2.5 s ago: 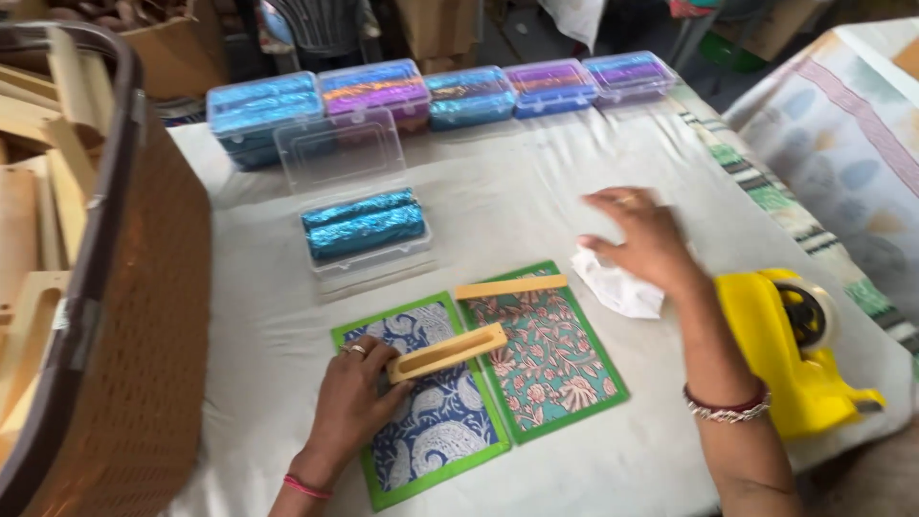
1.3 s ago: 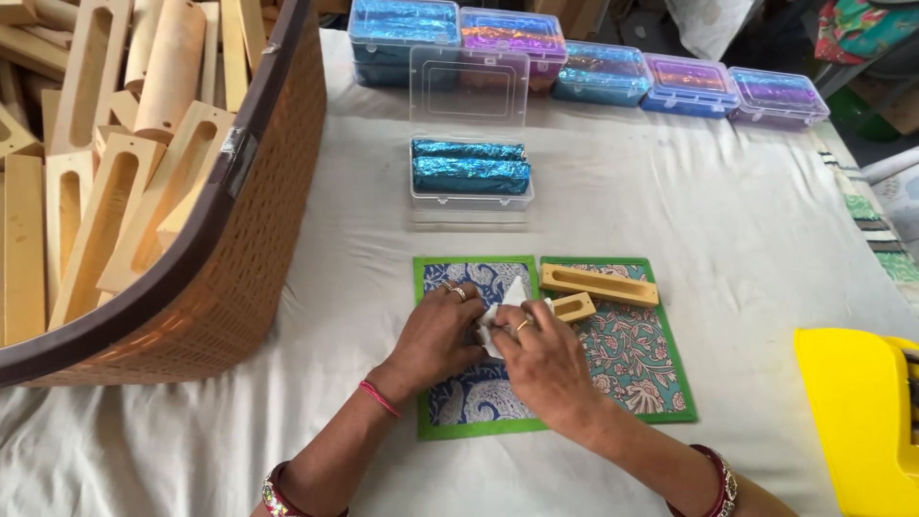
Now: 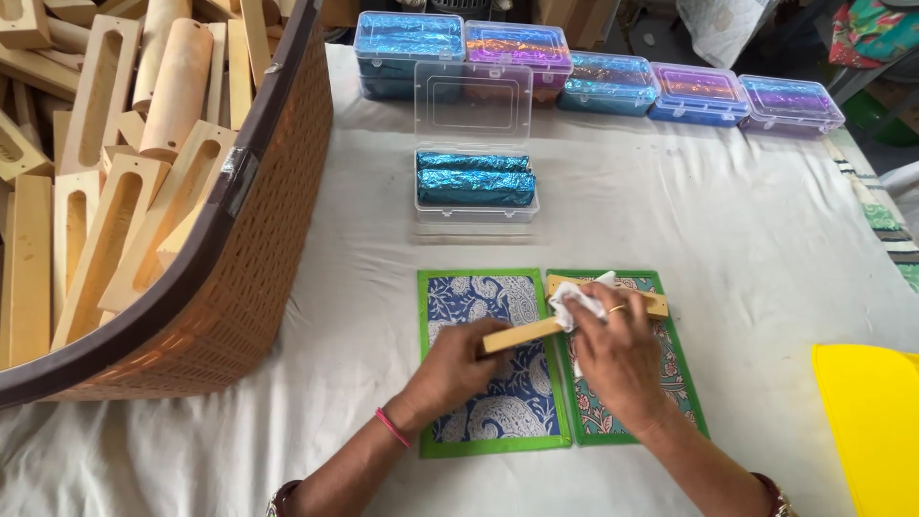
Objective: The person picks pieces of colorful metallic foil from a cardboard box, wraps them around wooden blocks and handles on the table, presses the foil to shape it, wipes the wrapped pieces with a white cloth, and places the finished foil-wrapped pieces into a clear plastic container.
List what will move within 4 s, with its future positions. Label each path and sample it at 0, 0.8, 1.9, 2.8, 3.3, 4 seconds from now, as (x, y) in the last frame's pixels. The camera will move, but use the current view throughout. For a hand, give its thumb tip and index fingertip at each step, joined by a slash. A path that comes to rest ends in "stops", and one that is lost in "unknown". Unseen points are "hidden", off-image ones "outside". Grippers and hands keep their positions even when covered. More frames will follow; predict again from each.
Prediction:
white cloth: (577, 302) (537, 304) (529, 315) (554, 319) (493, 390) (504, 394)
slotted wooden handle: (534, 330) (533, 317) (515, 320) (499, 306) (508, 312) (508, 310)
left hand: (513, 355)/(510, 332) (490, 306)/(511, 322) (473, 322)/(497, 326) (474, 297)/(491, 324) (487, 309)/(493, 345) (482, 308)/(499, 335)
right hand: (575, 330)/(565, 303) (540, 347)/(524, 316) (537, 336)/(516, 302) (575, 317)/(558, 291) (518, 373)/(496, 345) (530, 376)/(506, 344)

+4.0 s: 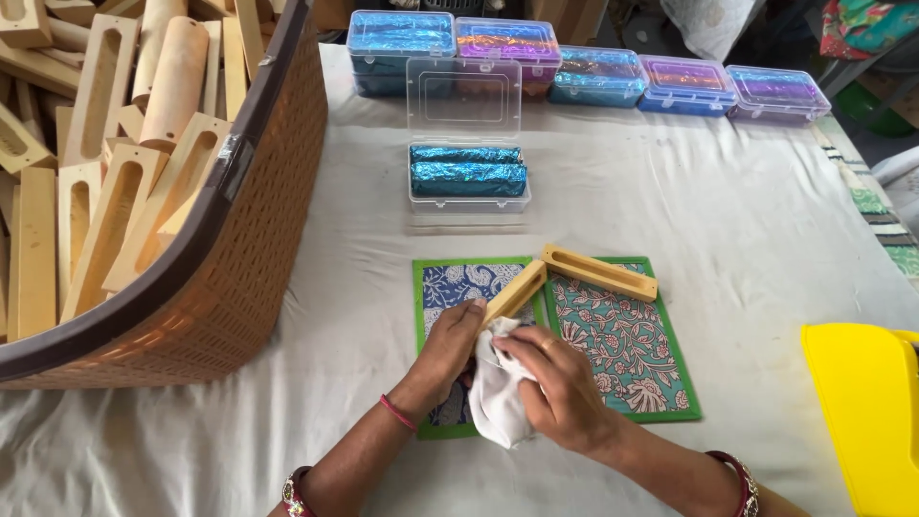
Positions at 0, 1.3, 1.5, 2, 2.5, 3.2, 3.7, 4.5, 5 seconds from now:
white cloth: (501, 385) (487, 362) (483, 380) (512, 317) (527, 301) (560, 291) (517, 315) (513, 324) (553, 310)
slotted wooden handle: (505, 303) (499, 293) (508, 288) (517, 311) (499, 304) (519, 317) (527, 307) stops
left hand: (480, 300)/(497, 328) (487, 301)/(508, 316) (479, 299)/(503, 310) (497, 306)/(512, 338) (476, 300)/(492, 340) (495, 302)/(513, 344) (493, 306)/(517, 346) (489, 354)/(489, 326) (496, 349)/(477, 325)
right hand: (528, 368)/(504, 336) (509, 369)/(496, 325) (502, 382)/(477, 359) (527, 335)/(521, 290) (537, 315)/(532, 275) (576, 295)/(571, 253) (513, 349)/(510, 314) (515, 359)/(507, 339) (550, 318)/(550, 296)

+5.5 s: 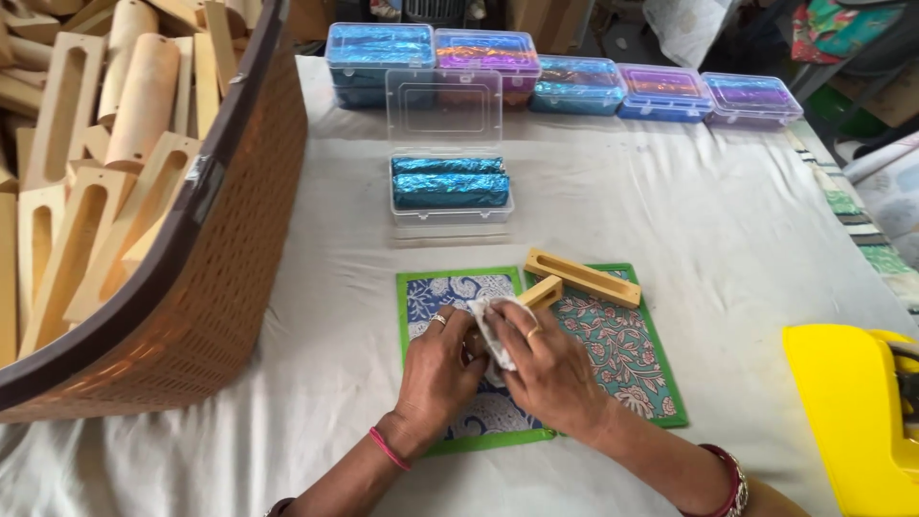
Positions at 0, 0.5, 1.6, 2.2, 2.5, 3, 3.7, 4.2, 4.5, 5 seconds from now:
white cloth: (494, 330) (532, 314) (547, 304) (492, 349) (532, 314) (507, 350) (530, 315) (552, 308) (517, 323) (591, 300)
slotted wooden handle: (513, 307) (491, 301) (510, 306) (511, 306) (504, 303) (506, 315) (497, 304) (502, 303) (502, 305) (443, 293)
left hand: (481, 354)/(475, 324) (467, 328)/(445, 318) (482, 339)/(462, 316) (469, 351)/(466, 328) (483, 324)/(462, 345) (493, 344)/(491, 315) (484, 327)/(472, 321) (467, 318)/(470, 294) (487, 328)/(482, 311) (401, 285)/(404, 284)
right hand: (505, 359)/(496, 313) (544, 309)/(545, 275) (556, 314)/(552, 283) (499, 378)/(471, 348) (542, 318)/(532, 277) (506, 374)/(488, 342) (530, 315)/(534, 270) (550, 286)/(558, 269) (518, 343)/(511, 297) (586, 295)/(601, 262)

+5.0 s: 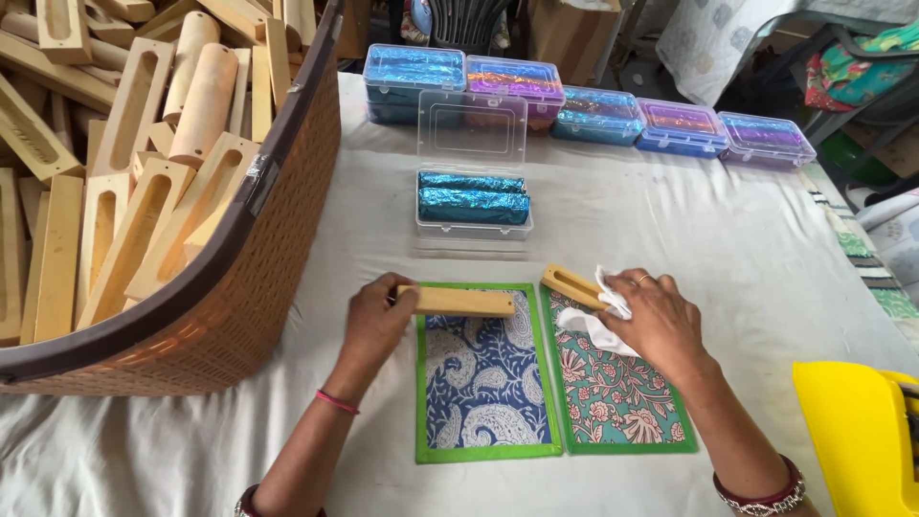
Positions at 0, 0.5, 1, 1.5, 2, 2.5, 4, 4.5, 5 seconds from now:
white cloth: (600, 317) (555, 347) (510, 369) (552, 347) (542, 337) (538, 326) (502, 356) (543, 354) (573, 352)
slotted wooden handle: (457, 302) (435, 294) stops
slotted wooden handle: (595, 296) (531, 344) (521, 331) (520, 337) (514, 322) (514, 319) (526, 324) (508, 320) (499, 332)
left hand: (417, 291)/(420, 291) (510, 376)/(501, 331) (494, 371)/(486, 352) (499, 373)/(490, 344) (494, 330)/(490, 332) (506, 347)/(494, 329) (499, 349)/(505, 333) (497, 328)/(492, 308) (510, 342)/(501, 318)
right hand: (595, 312)/(611, 281) (555, 364)/(543, 323) (513, 388)/(498, 355) (556, 346)/(550, 322) (547, 344)/(536, 309) (544, 343)/(535, 295) (513, 378)/(501, 333) (544, 342)/(550, 320) (568, 346)/(576, 325)

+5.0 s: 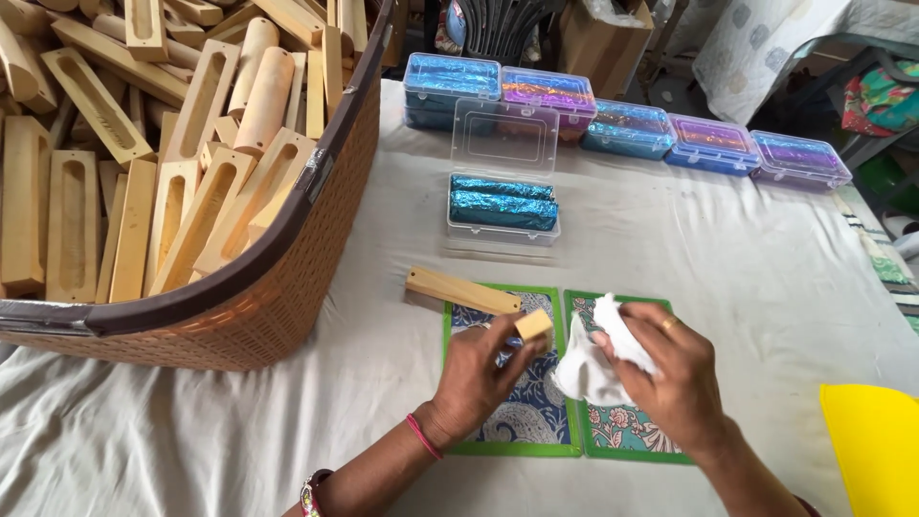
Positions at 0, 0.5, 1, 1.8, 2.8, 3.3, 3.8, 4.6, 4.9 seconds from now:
white cloth: (599, 356) (568, 371) (542, 351) (591, 352) (585, 344) (609, 332) (554, 345) (584, 343) (550, 353)
slotted wooden handle: (528, 329) (549, 345) (530, 326) (541, 331) (545, 332) (554, 338) (541, 333) (564, 339) (569, 341)
left hand: (537, 342)/(528, 318) (543, 365)/(545, 316) (525, 344)/(535, 270) (516, 338)/(501, 322) (524, 345)/(514, 359) (507, 327)/(518, 358) (509, 334)/(525, 348) (522, 368)/(514, 361) (522, 371)/(516, 359)
right hand: (594, 350)/(603, 330) (556, 366)/(566, 341) (546, 364)/(536, 330) (593, 342)/(593, 327) (586, 350)/(584, 309) (617, 319)/(621, 308) (552, 374)/(547, 321) (569, 358)/(567, 323) (549, 379)/(543, 333)

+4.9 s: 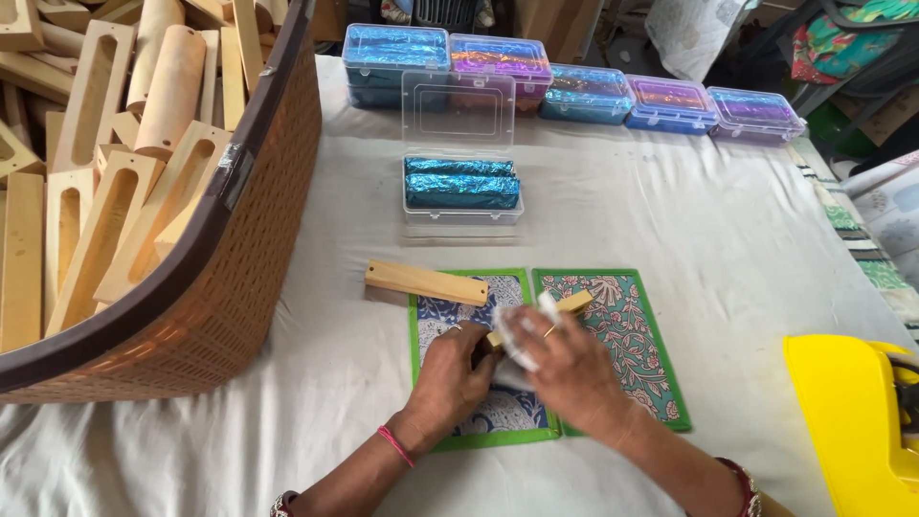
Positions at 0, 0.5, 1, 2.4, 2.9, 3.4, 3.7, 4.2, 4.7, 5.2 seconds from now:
white cloth: (521, 335) (570, 314) (537, 343) (580, 314) (508, 348) (549, 327) (551, 331) (531, 329) (489, 389) (670, 279)
slotted wooden handle: (538, 322) (531, 315) (530, 317) (530, 330) (502, 312) (511, 336) (512, 327) (505, 332) (500, 317) (516, 342)
left hand: (493, 356)/(486, 345) (498, 352)/(493, 325) (490, 356)/(492, 321) (499, 340)/(518, 347) (463, 306)/(499, 343) (496, 326)/(507, 364) (511, 339)/(506, 327) (492, 323)/(507, 355) (483, 313)/(495, 353) (501, 354)/(489, 342)
right hand: (521, 361)/(512, 315) (570, 328)/(575, 301) (541, 352)/(534, 327) (578, 303)/(576, 293) (510, 391)/(482, 352) (551, 313)/(550, 283) (557, 311)/(560, 287) (536, 335)/(531, 295) (497, 403)/(482, 381) (672, 273)/(676, 251)

